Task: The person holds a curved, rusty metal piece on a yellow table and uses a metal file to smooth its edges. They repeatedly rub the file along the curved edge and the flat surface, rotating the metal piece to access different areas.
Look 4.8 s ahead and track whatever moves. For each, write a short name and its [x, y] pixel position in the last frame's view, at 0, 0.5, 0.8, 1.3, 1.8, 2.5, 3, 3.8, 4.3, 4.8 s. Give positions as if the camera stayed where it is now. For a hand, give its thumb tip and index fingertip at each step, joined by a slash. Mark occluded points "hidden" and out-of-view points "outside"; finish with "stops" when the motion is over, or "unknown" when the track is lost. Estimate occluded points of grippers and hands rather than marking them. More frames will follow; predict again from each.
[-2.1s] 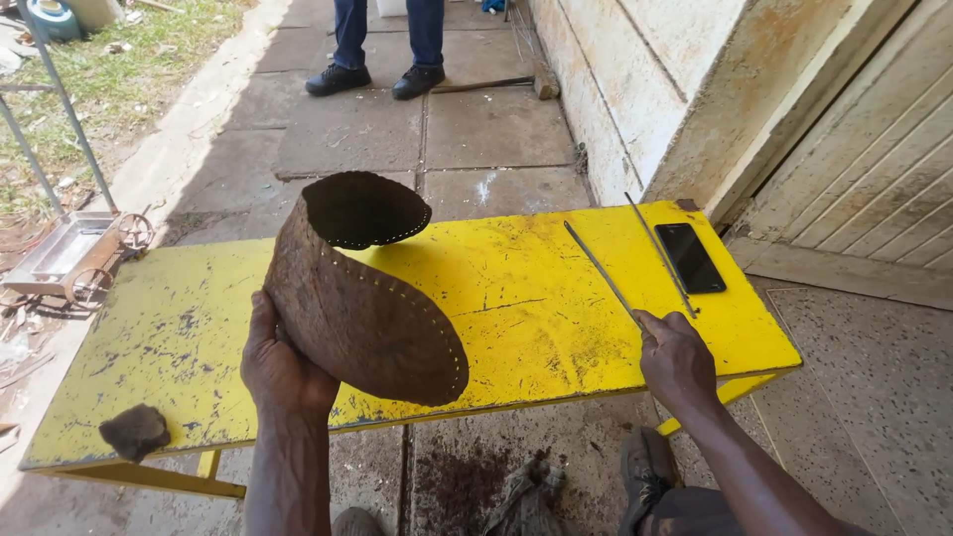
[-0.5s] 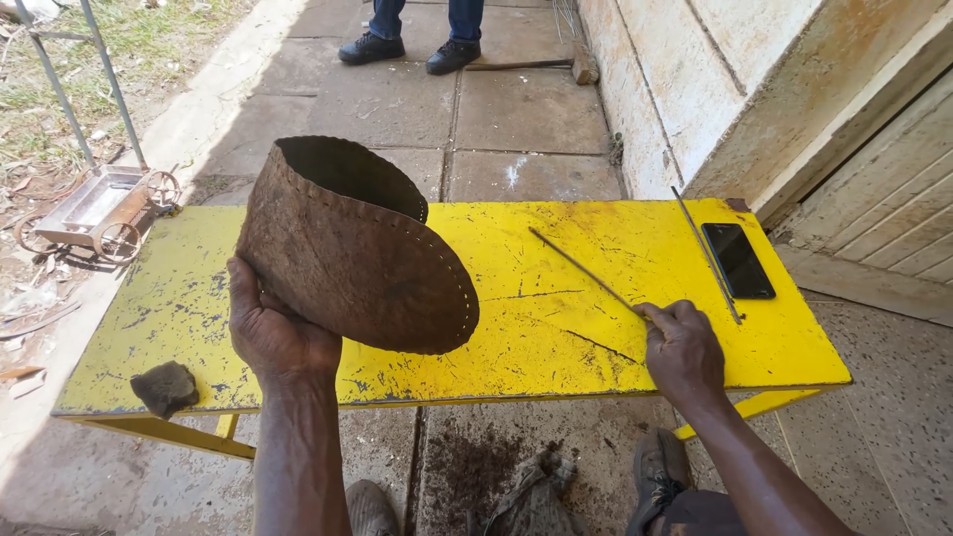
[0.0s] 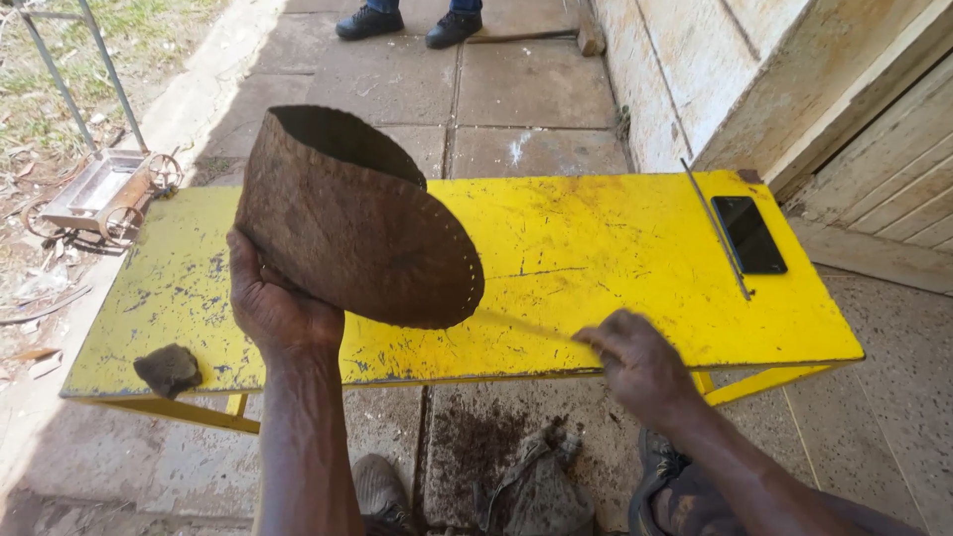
curved rusty metal piece: [340, 220] [362, 222] [383, 225] [519, 288] [537, 321] [561, 313] [577, 309] [577, 319] [572, 316] [563, 325]
thin flat metal file: [539, 329] [498, 375] [579, 357] [736, 275] [606, 248] [618, 244] [650, 259] [649, 245] [633, 243] [596, 254]
left hand: [230, 231]/[266, 211] [249, 227]/[290, 213] [280, 228]/[307, 209] [455, 269]/[465, 256] [522, 370]/[503, 393] [544, 333]/[541, 346] [545, 324]/[548, 343] [554, 323]/[559, 339] [543, 325]/[540, 327] [509, 305]/[512, 346]
right hand: [599, 350]/[580, 340] [586, 374]/[568, 371] [665, 361]/[650, 364] [755, 326]/[732, 335] [633, 305]/[625, 311] [615, 306]/[610, 302] [635, 309]/[631, 300] [636, 308]/[634, 298] [635, 314]/[630, 303] [610, 323]/[604, 322]

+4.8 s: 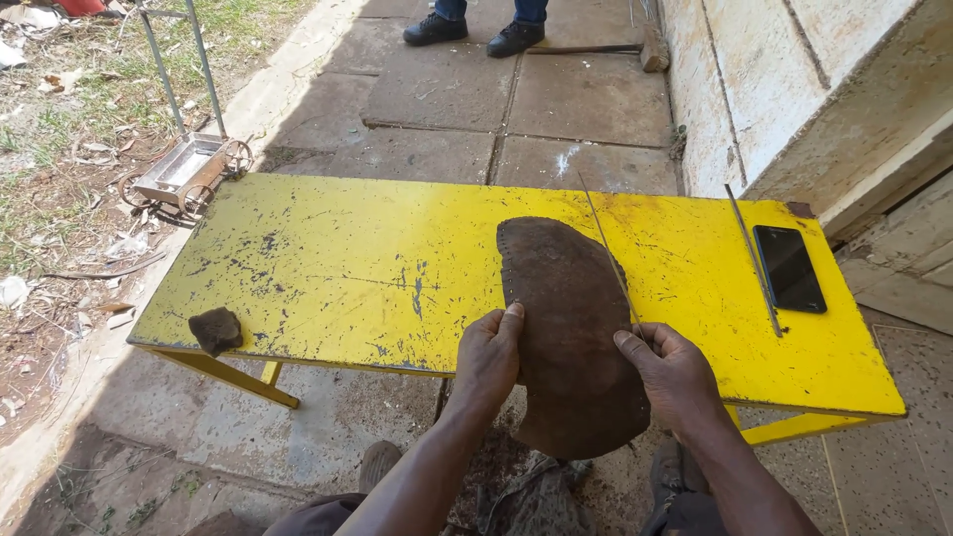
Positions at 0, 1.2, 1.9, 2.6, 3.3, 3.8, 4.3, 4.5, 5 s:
curved rusty metal piece: [572, 331] [567, 322] [587, 317] [583, 319] [592, 330] [585, 327] [597, 322] stops
thin flat metal file: [614, 265] [611, 295] [567, 288] [558, 291] [546, 308] [568, 276] [550, 300] [562, 288] [558, 290]
left hand: [520, 305]/[518, 344] [539, 318]/[543, 309] [553, 340]/[570, 313] [544, 321]/[559, 346] [547, 327]/[566, 348] [557, 331]/[573, 316] [557, 330]/[579, 324] stops
right hand: [620, 335]/[615, 333] [622, 338]/[627, 332] [585, 353]/[585, 303] [573, 376]/[578, 319] [571, 397]/[577, 334] [589, 361]/[590, 307] [586, 382]/[581, 323] [585, 373]/[583, 319] [587, 367]/[586, 314]

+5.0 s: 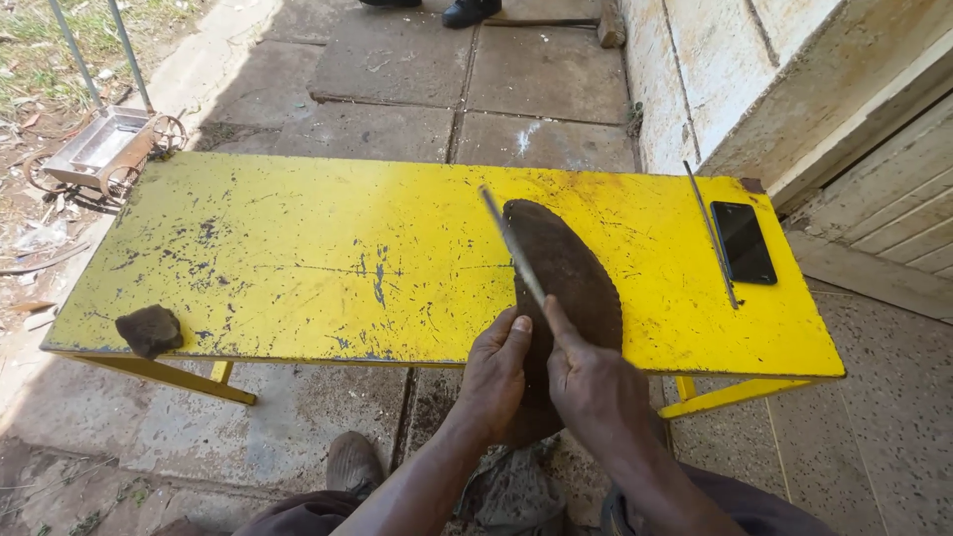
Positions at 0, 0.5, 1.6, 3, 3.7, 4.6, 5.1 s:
curved rusty metal piece: [569, 305] [559, 303] [559, 300] [549, 304] [538, 306] stops
thin flat metal file: [527, 272] [527, 273] [524, 275] [497, 311] [545, 277] [600, 248] [598, 265]
left hand: [530, 319]/[554, 313] [510, 320]/[502, 299] [512, 318]/[519, 292] [491, 320]/[502, 294] [517, 327]/[523, 293] [512, 321]/[513, 281] [529, 315]/[510, 297]
right hand: [558, 350]/[556, 296] [545, 348]/[546, 292] [535, 378]/[539, 314] [514, 408]/[519, 341] [559, 343]/[559, 294] [596, 318]/[606, 287] [587, 310]/[588, 325]

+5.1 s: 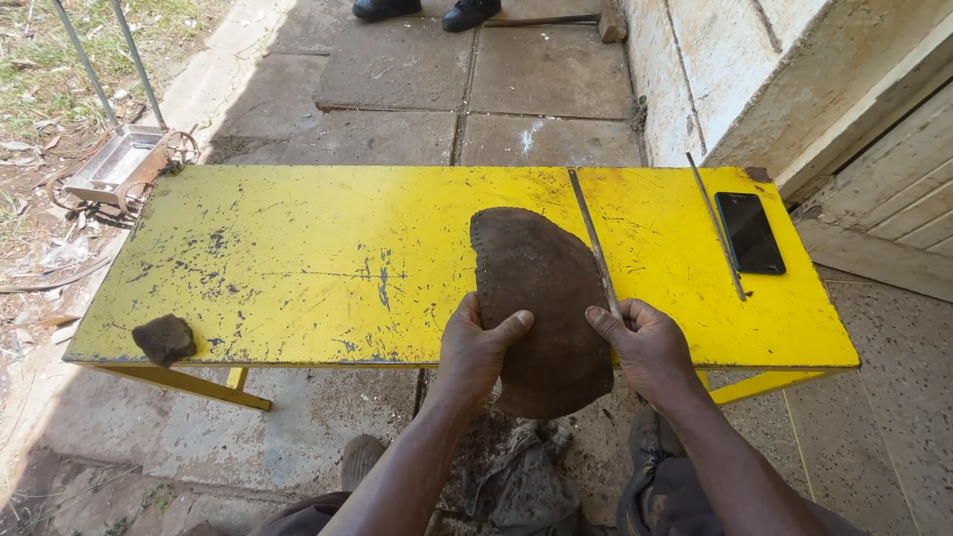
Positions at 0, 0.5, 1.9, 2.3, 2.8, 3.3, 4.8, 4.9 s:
thin flat metal file: [600, 261] [593, 264] [589, 267] [589, 268] [587, 270] [578, 263] [535, 274] [534, 271]
left hand: [531, 313]/[512, 296] [510, 297]/[509, 299] [511, 294]/[510, 309] [522, 300]/[511, 312] [516, 307]/[509, 311] [501, 288]/[509, 306] [551, 316]/[547, 317] [552, 315]/[548, 315]
right hand: [590, 306]/[593, 322] [586, 307]/[590, 324] [581, 310]/[587, 327] [581, 310]/[588, 327] [583, 312]/[586, 326] [589, 312]/[598, 293] [566, 331]/[552, 298] [568, 328]/[554, 296]

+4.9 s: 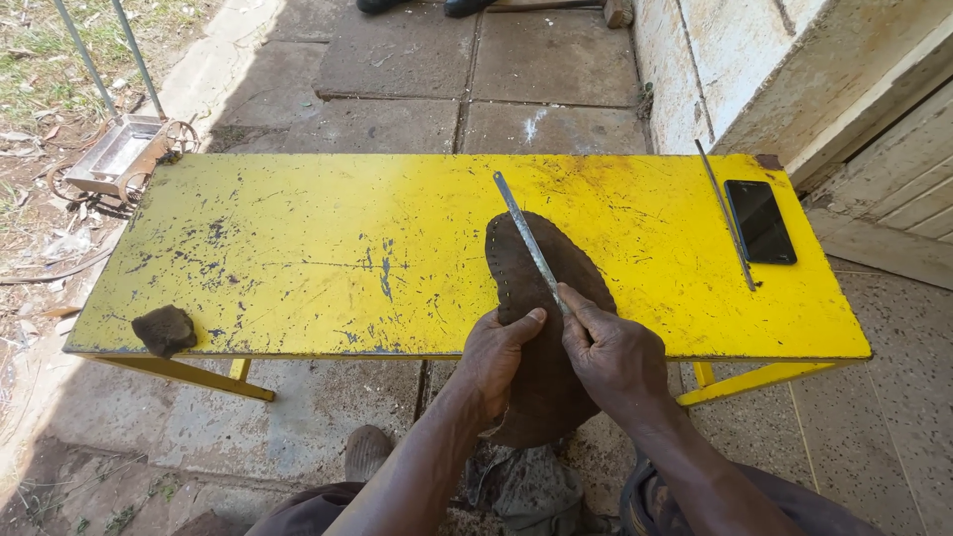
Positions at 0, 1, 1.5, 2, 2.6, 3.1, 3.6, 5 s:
thin flat metal file: [539, 261] [542, 259] [555, 263] [536, 273] [495, 294] [550, 297] [534, 288] [636, 256]
left hand: [558, 305]/[553, 306] [553, 310]/[550, 312] [547, 304]/[546, 307] [518, 288]/[553, 310] [486, 291]/[530, 305] [503, 268]/[518, 279] [498, 274]/[508, 283] [484, 289]/[485, 273]
right hand: [574, 319]/[560, 286] [570, 325]/[558, 287] [579, 325]/[567, 286] [558, 333]/[559, 297] [525, 369]/[527, 324] [570, 335]/[558, 295] [575, 335]/[558, 303] [617, 297]/[611, 284]

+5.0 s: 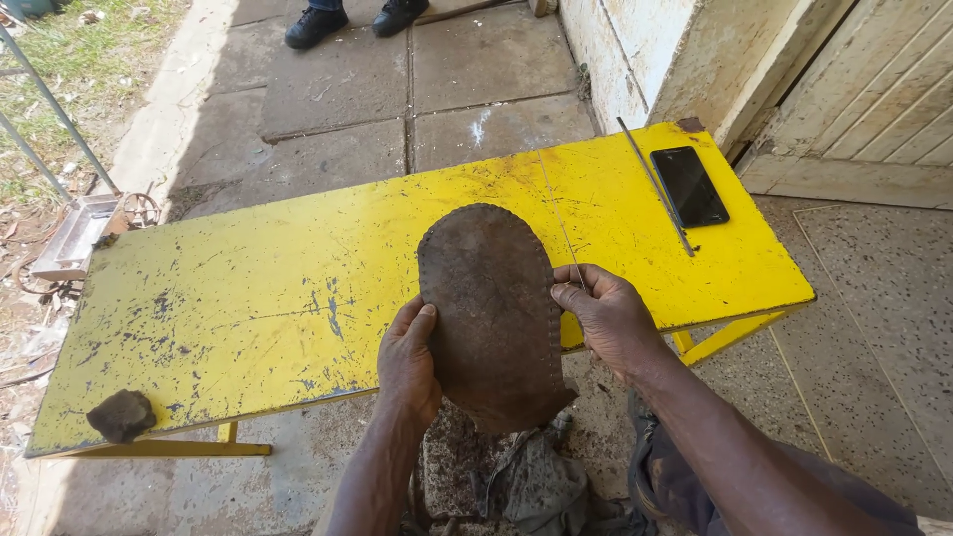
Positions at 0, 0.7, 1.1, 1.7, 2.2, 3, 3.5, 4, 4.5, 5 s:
curved rusty metal piece: [491, 313] [489, 317] [507, 346] [556, 310] [528, 311] [437, 294] [453, 297] [405, 284] [347, 297] [362, 303]
thin flat metal file: [569, 246] [564, 235] [575, 232] [676, 193] [708, 200] [634, 223] [646, 233] [598, 228] [517, 268] [525, 251]
left hand: [433, 306]/[433, 290] [427, 307]/[430, 292] [447, 311]/[457, 300] [484, 340]/[492, 359] [435, 374]/[457, 358] [357, 289]/[355, 268] [506, 326]/[513, 307] [483, 311]/[494, 299] [469, 303]/[489, 310] [488, 305]/[491, 297]
right hand: [558, 289]/[552, 277] [558, 296]/[551, 286] [573, 283]/[563, 274] [645, 242]/[645, 239] [668, 228]/[661, 245] [606, 247]/[607, 253] [604, 255]/[607, 263] [571, 266]/[571, 300] [520, 304]/[527, 344] [547, 307]/[548, 268]

